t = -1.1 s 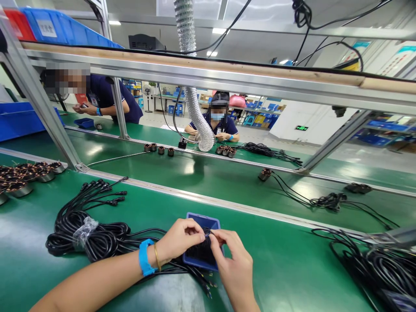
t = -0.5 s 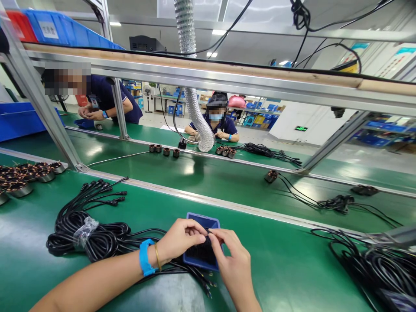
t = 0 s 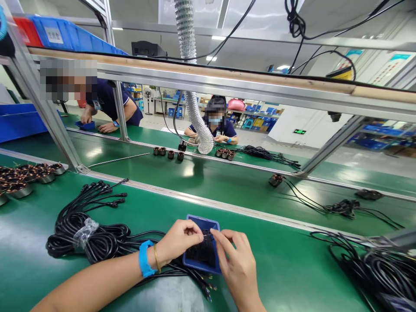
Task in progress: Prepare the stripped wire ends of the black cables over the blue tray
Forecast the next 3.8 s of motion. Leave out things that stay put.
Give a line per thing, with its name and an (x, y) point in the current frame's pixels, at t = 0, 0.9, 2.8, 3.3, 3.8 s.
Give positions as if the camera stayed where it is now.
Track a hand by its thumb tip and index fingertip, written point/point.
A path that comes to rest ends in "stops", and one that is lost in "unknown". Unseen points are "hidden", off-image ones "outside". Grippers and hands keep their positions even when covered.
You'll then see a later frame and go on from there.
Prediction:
black cable bundle tied with plastic wrap: (88, 236) (85, 237) hidden (5, 281) (69, 229)
right hand: (219, 239)/(211, 230) (211, 242)/(205, 235) (159, 235)/(156, 219) (84, 229)/(75, 212) (135, 197)/(135, 194)

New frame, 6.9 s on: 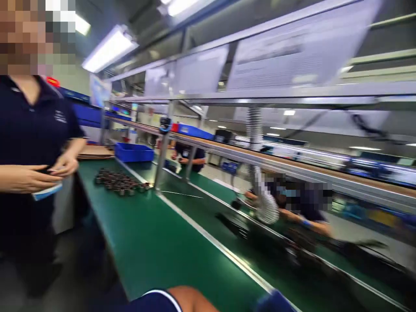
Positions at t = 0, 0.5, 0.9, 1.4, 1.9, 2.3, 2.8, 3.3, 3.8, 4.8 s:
black cable bundle tied with plastic wrap: hidden (167, 249) (159, 235) (155, 230) (154, 231) (161, 228) (162, 229) (162, 230) (166, 228) (166, 228)
small blue tray of black sleeves: (276, 303) (274, 308) outside outside outside outside (237, 308) stops

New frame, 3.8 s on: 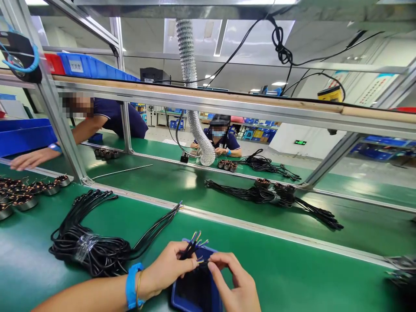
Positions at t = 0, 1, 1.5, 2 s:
right hand: (211, 263)/(209, 263) (212, 263)/(209, 259) (214, 267)/(208, 263) (217, 264)/(213, 250)

